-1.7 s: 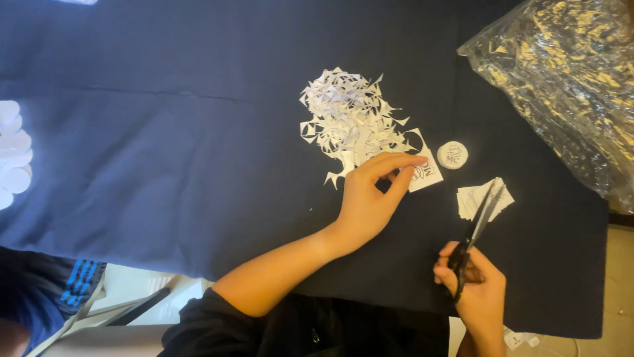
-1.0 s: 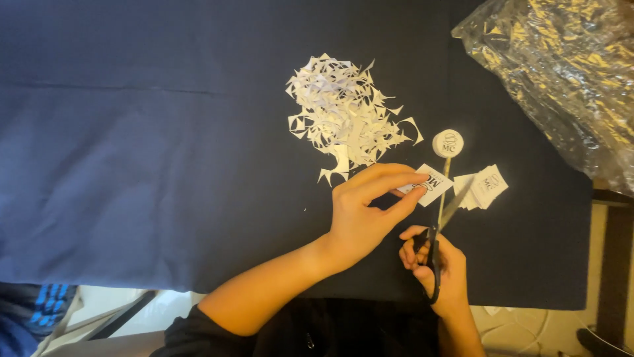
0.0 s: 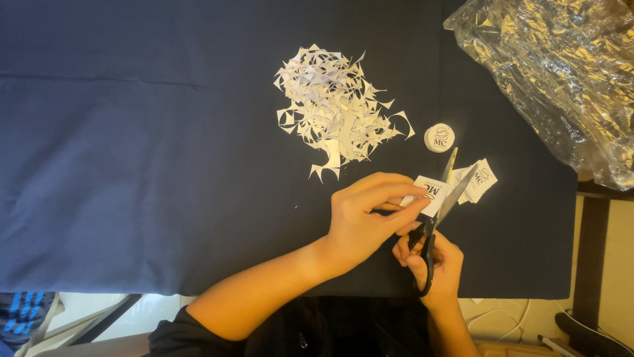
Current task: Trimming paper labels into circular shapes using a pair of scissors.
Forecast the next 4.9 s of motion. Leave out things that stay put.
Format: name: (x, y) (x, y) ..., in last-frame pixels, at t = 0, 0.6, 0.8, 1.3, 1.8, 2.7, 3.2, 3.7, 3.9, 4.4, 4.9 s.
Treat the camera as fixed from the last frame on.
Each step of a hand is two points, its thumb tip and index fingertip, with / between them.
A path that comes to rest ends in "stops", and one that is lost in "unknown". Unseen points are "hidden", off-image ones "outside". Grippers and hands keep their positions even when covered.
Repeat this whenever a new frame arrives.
black-handled scissors: (433, 224) (438, 228) (438, 231) (437, 229) (439, 229) (444, 231) stops
left hand: (425, 201)/(422, 193) (424, 201)/(421, 179) (422, 203)/(421, 181) (424, 205)/(422, 183) (423, 203)/(421, 183) (424, 206)/(427, 188) (423, 202)/(423, 186) (424, 207)/(424, 179) (424, 210)/(426, 182) (424, 211)/(427, 181) (424, 205)/(423, 163)
right hand: (411, 256)/(400, 233) (410, 246)/(408, 244) (410, 251)/(406, 244) (410, 246)/(400, 242) (412, 246)/(406, 246) (421, 251)/(417, 251) (423, 254)/(425, 259) (421, 252)/(420, 253) (423, 250)/(417, 250) (423, 249)/(418, 250) (424, 249)/(424, 252)

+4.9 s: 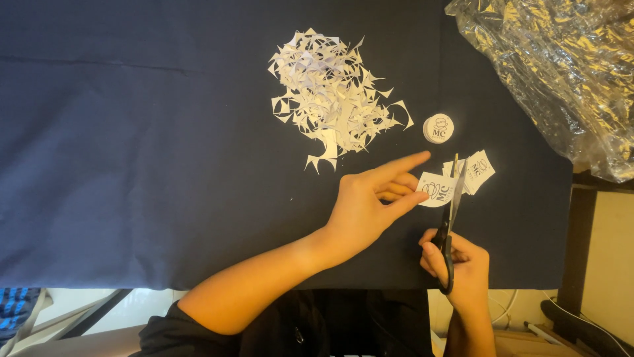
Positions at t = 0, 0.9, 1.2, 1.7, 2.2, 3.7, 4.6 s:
left hand: (426, 198)/(426, 155) (426, 200)/(430, 168) (426, 201)/(430, 189) (426, 202)/(430, 190) (425, 199)/(430, 189) (427, 202)/(434, 175) (421, 193)/(423, 159)
right hand: (423, 243)/(423, 246) (427, 247)/(428, 253) (427, 251)/(422, 250) (426, 250)/(419, 247) (426, 249)/(425, 253) (426, 245)/(426, 253) (410, 237)/(408, 241)

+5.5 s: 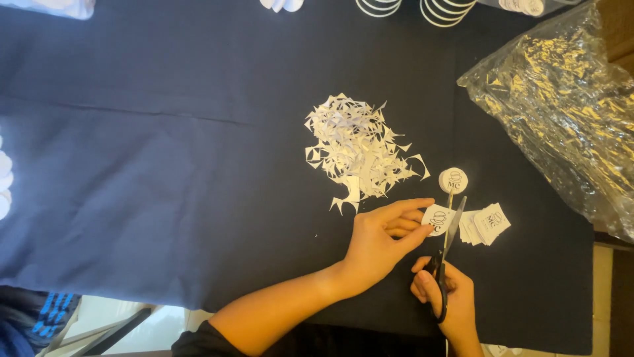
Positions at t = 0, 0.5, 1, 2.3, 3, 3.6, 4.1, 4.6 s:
black-handled scissors: (443, 255) (441, 253) (445, 258) (453, 260) (456, 267) stops
white paper MC label: (438, 219) (436, 218) (441, 225) (444, 228) stops
left hand: (430, 229)/(433, 202) (430, 230)/(432, 202) (434, 234)/(436, 208) (434, 236)/(438, 210) (434, 235)/(440, 217) stops
right hand: (419, 270)/(414, 273) (418, 267)/(411, 271) (423, 273)/(411, 267) (429, 272)/(424, 278) (432, 282)/(429, 285) (432, 279)/(428, 284) stops

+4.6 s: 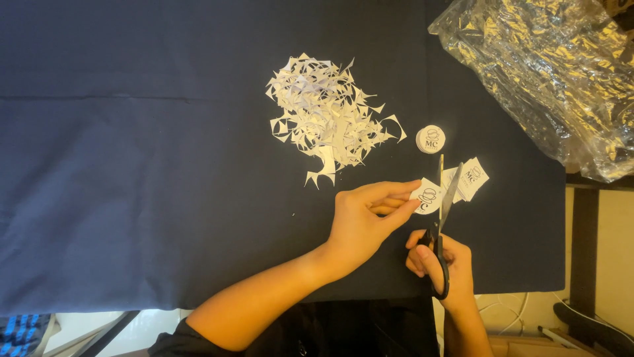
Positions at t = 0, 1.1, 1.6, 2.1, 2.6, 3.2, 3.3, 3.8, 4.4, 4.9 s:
black-handled scissors: (439, 228) (426, 217) (424, 215) (423, 213) (423, 212) (423, 212) (423, 212) (423, 212) (427, 217) (436, 219)
white paper MC label: (426, 197) (419, 186) (418, 186) (419, 185) (419, 185) (418, 185) (418, 185) (419, 185) (421, 187) (427, 190)
left hand: (416, 205)/(419, 184) (410, 193)/(412, 172) (410, 191)/(412, 172) (410, 190)/(413, 172) (410, 190)/(412, 171) (411, 190)/(413, 171) (411, 190)/(413, 171) (410, 191)/(413, 172) (412, 193)/(414, 174) (417, 198)/(417, 178)
right hand: (416, 244)/(408, 248) (407, 232)/(397, 238) (403, 230)/(394, 235) (403, 229)/(392, 233) (402, 230)/(393, 233) (402, 229)/(392, 233) (402, 228)/(391, 233) (402, 228)/(391, 233) (404, 234)/(395, 236) (416, 234)/(400, 233)

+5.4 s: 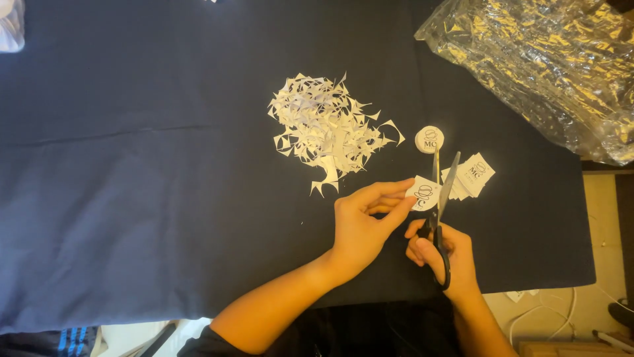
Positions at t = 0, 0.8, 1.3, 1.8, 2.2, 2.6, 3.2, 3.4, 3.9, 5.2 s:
black-handled scissors: (438, 220) (443, 227) (446, 228) (447, 229) (449, 233) stops
white paper MC label: (423, 193) (427, 198) (426, 199) (424, 199) (426, 205) (426, 207) (425, 199) (427, 204) stops
left hand: (413, 202)/(412, 182) (415, 205)/(418, 187) (415, 205)/(419, 187) (414, 201)/(416, 190) (417, 207)/(422, 194) (417, 208)/(423, 194) (419, 210)/(419, 190) (420, 211)/(425, 196) (420, 212)/(426, 198) (419, 209)/(419, 183)
right hand: (416, 237)/(408, 236) (421, 247)/(414, 244) (423, 246)/(419, 246) (426, 249)/(427, 254) (430, 255)/(430, 257) (431, 254)/(432, 257) (427, 248)/(428, 254) (428, 250)/(426, 250) (429, 252)/(426, 252) (431, 251)/(438, 263)

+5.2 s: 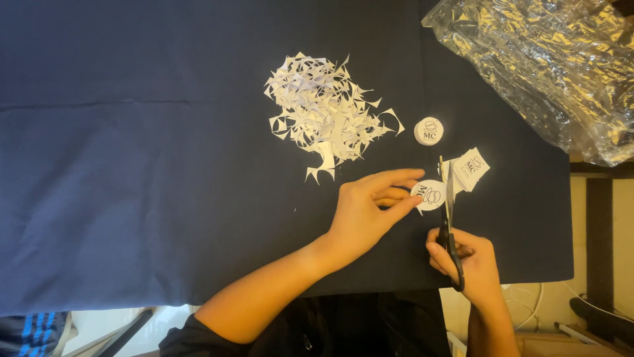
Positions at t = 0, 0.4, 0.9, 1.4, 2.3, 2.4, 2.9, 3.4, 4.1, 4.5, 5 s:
black-handled scissors: (448, 224) (449, 228) (451, 230) (450, 236) (451, 237) (451, 236) (445, 231) (426, 236) (418, 237) (418, 229) (452, 245)
white paper MC label: (429, 194) (432, 201) (431, 203) (430, 211) (430, 213) (430, 213) (427, 202) (429, 137) (436, 130) stops
white paper MC label: (473, 165) (473, 165) (473, 165) (473, 165) (473, 165) (473, 165) (473, 165) (473, 165) (474, 167) (501, 156) (433, 163)
left hand: (420, 200)/(421, 173) (422, 203)/(426, 190) (420, 203)/(428, 191) (420, 210)/(432, 198) (424, 209)/(432, 202) (425, 208)/(432, 203) (420, 197)/(427, 190) (426, 133)/(431, 126) (459, 151)/(473, 158) (494, 146)/(497, 148) (422, 170)/(427, 159)
right hand: (425, 243)/(431, 255) (427, 246)/(422, 245) (430, 250)/(429, 254) (431, 256)/(432, 259) (435, 260)/(436, 263) (435, 258)/(437, 264) (431, 252)/(437, 260) (417, 258)/(427, 266) (414, 262)/(429, 258) (421, 273)/(423, 252) (471, 298)/(416, 255)

